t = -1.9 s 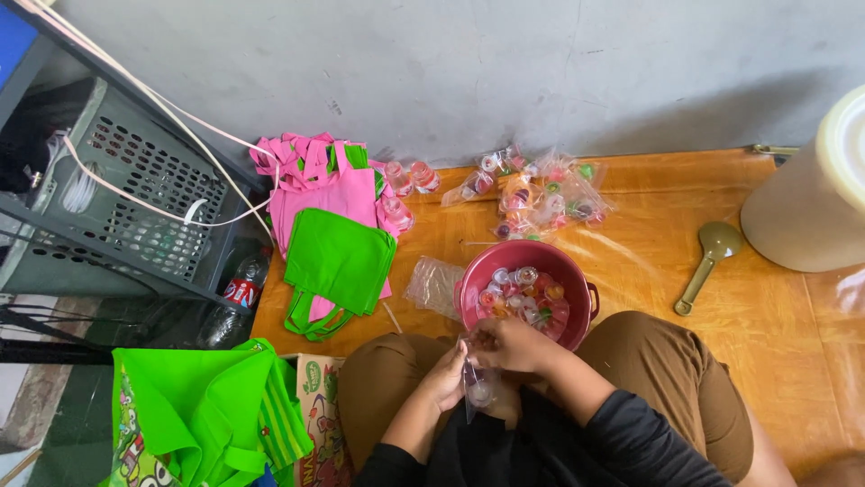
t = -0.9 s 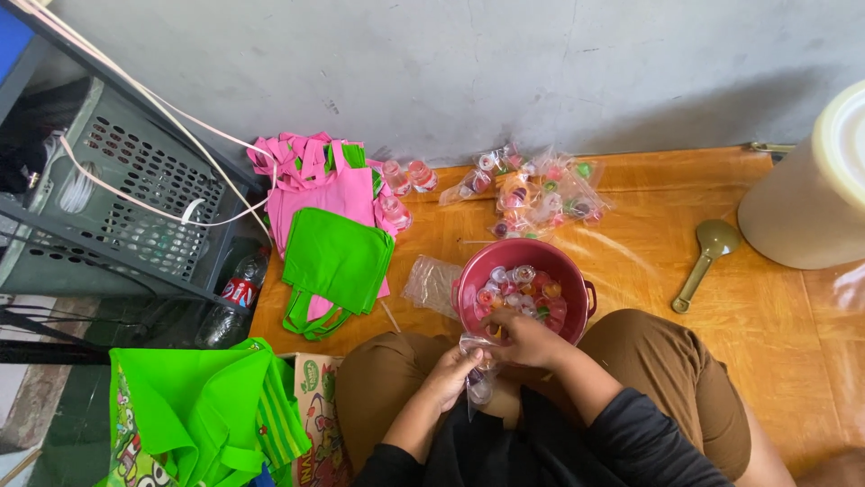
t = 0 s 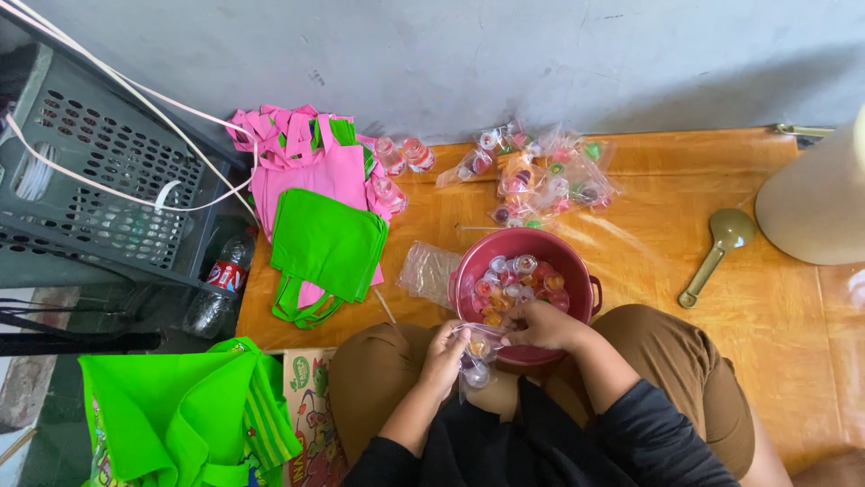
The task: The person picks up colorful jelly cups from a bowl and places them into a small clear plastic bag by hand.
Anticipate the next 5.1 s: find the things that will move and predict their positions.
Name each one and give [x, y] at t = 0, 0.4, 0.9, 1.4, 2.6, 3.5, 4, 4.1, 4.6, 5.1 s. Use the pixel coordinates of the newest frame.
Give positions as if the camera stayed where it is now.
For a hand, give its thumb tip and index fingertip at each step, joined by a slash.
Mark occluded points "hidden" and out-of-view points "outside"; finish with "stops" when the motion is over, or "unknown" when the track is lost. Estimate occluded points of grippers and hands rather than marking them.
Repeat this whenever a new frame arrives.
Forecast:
orange jelly cup: [478, 348] [476, 348] [479, 355] [478, 356] hidden [484, 356] [489, 361] stops
left hand: [468, 330]/[471, 328] [460, 331]/[463, 329] [462, 336]/[467, 336] [461, 337]/[464, 336] [468, 335]/[467, 339] [464, 337]/[464, 332] [470, 343]/[471, 344] [470, 344]/[470, 347] [461, 335]/[472, 343] [460, 332]/[473, 334]
right hand: [502, 342]/[504, 338] [496, 337]/[496, 334] [490, 346]/[497, 347] [481, 347]/[481, 339] [476, 341]/[474, 337] [475, 344]/[471, 339] [476, 344]/[477, 346] [477, 344]/[477, 346] [478, 342]/[480, 344] [481, 335]/[486, 340]

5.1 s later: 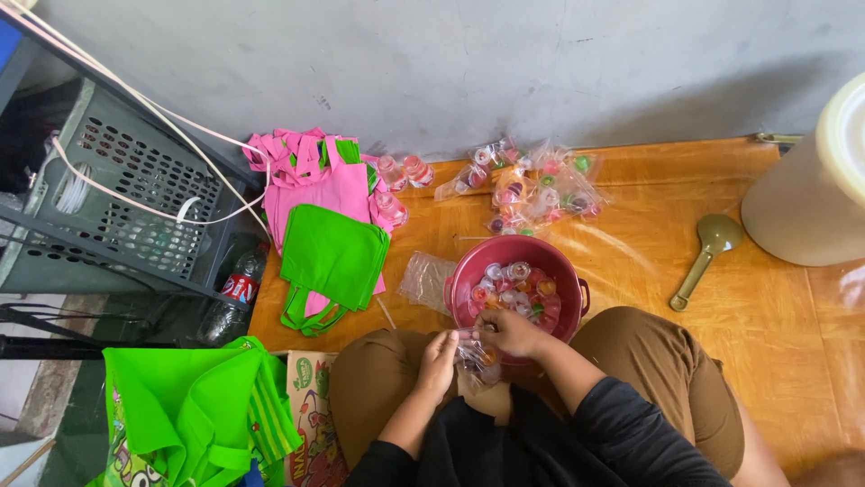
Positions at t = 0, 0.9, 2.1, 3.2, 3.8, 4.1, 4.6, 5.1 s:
clear plastic bag of jelly cups: [476, 358] [479, 341] [486, 346] [477, 353] [473, 355] [472, 350] [459, 340] [451, 336]
white jelly cup: hidden hidden hidden [498, 299] [477, 332] [480, 346] [473, 350] [468, 349]
left hand: [455, 333]/[468, 335] [468, 340]/[469, 332] [475, 346]/[477, 339] [473, 340]/[470, 342] [465, 340]/[461, 331] [460, 334]/[461, 326] [436, 326]/[443, 326] [419, 325]/[433, 317]
right hand: [474, 335]/[479, 339] [481, 315]/[482, 317] [502, 324]/[509, 304] [490, 304]/[486, 291] [465, 346]/[463, 322] [475, 329]/[476, 300] [514, 310]/[521, 288] [508, 330]/[499, 315]

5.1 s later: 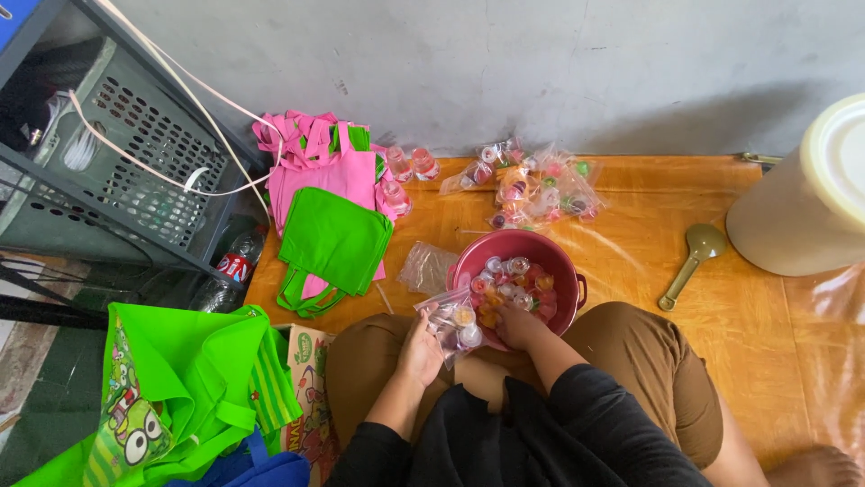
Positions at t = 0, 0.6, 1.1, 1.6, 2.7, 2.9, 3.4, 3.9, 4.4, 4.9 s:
clear plastic bag of jelly cups: [451, 322] [471, 335] [457, 335] [460, 334] [458, 343] [460, 343] [461, 345] [462, 345] [465, 351] [470, 348]
green jelly cup: hidden hidden hidden hidden hidden hidden hidden [517, 342] [500, 333] [501, 342]
left hand: [421, 309]/[435, 303] [466, 329]/[467, 319] [446, 315]/[446, 310] [447, 317]/[448, 310] [440, 312]/[448, 314] [441, 312]/[448, 315] [445, 317]/[452, 316] [455, 319]/[452, 326] [469, 329]/[465, 324] [477, 332]/[476, 324]
right hand: [504, 323]/[495, 308] [483, 318]/[478, 315] [538, 291]/[535, 281] [533, 303]/[533, 278] [510, 320]/[508, 304] [503, 332]/[502, 320] [506, 354]/[498, 328] [502, 340]/[501, 306] [494, 325]/[492, 300] [495, 336]/[489, 314]

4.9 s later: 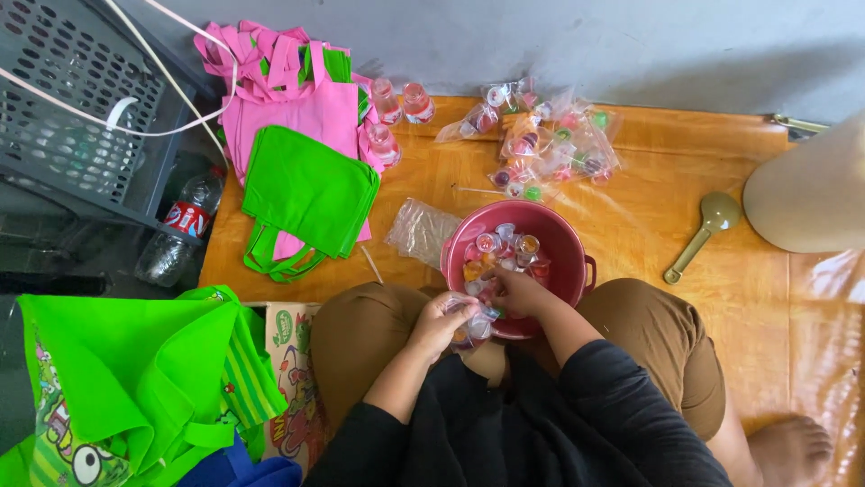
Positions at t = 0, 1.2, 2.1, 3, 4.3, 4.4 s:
green jelly cup: [497, 310] [475, 297] [453, 303] [459, 312] [482, 305] [482, 305]
left hand: [480, 308]/[477, 298] [476, 307]/[465, 296] [470, 306]/[457, 290] [449, 292]/[449, 284] [458, 299]/[459, 295] [458, 301]/[459, 296]
right hand: [491, 304]/[485, 280] [475, 291]/[474, 269] [456, 293]/[458, 286] [497, 304]/[497, 290] [465, 312]/[468, 307] [468, 310]/[469, 304]

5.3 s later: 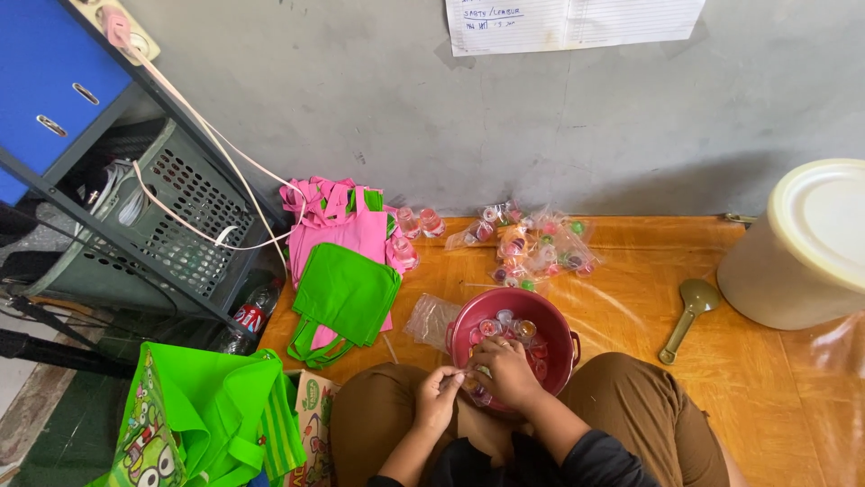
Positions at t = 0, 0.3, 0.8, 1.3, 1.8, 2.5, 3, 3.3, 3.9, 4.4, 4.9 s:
clear plastic bag of jelly cups: [477, 384] [475, 377] [474, 389] [468, 380] [471, 377] [504, 406] [534, 225] stops
green jelly cup: [482, 372] hidden hidden hidden [471, 373] [506, 422] [519, 288] [526, 218] stops
left hand: [461, 375]/[462, 374] [453, 371]/[453, 372] [461, 376]/[461, 376] [442, 367]/[442, 369] [447, 368]/[448, 373] [439, 365]/[447, 361] [436, 349]/[437, 343] [431, 335]/[416, 327] [437, 338]/[431, 335] [420, 329]/[404, 330] [412, 323]/[417, 332]
right hand: [468, 376]/[469, 371] [494, 361]/[491, 356] [466, 377]/[465, 369] [479, 367]/[479, 359] [484, 376]/[485, 331] [496, 393]/[497, 394] [540, 319]/[532, 314] [521, 331]/[521, 327] [511, 346]/[508, 343] [509, 348]/[507, 345] [507, 352]/[507, 349]

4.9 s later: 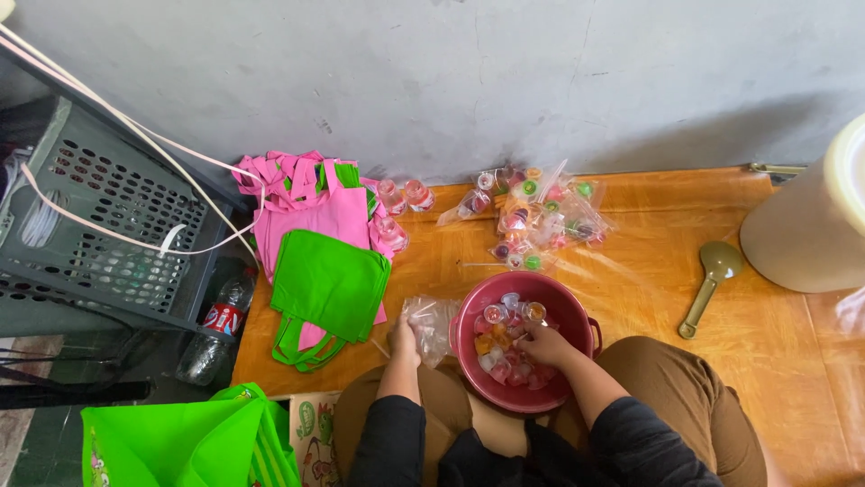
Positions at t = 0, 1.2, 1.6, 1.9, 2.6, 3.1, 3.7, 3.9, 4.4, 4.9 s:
small clear plastic bag: [428, 331] [493, 422] [489, 392] [496, 391] [477, 455] [455, 399] [462, 395] [470, 399] [473, 391] [482, 394]
pink jelly cup: hidden hidden hidden hidden hidden hidden [497, 349] [481, 378] [464, 384] [476, 394]
left hand: [408, 315]/[413, 323] [483, 387]/[484, 395] [474, 379]/[464, 391] [449, 392]/[477, 380] [493, 429]/[502, 405] [457, 373]/[454, 354] [482, 386]/[461, 351] [498, 399]/[476, 359] [492, 393]/[471, 356] [500, 407]/[481, 363]
right hand: [516, 342]/[515, 336] [486, 407]/[494, 415] [508, 374]/[508, 377] [521, 365]/[518, 359] [487, 426]/[479, 428] [509, 348]/[506, 334] [488, 351]/[491, 342] [482, 373]/[477, 363] [488, 374]/[487, 351] [493, 378]/[491, 360]

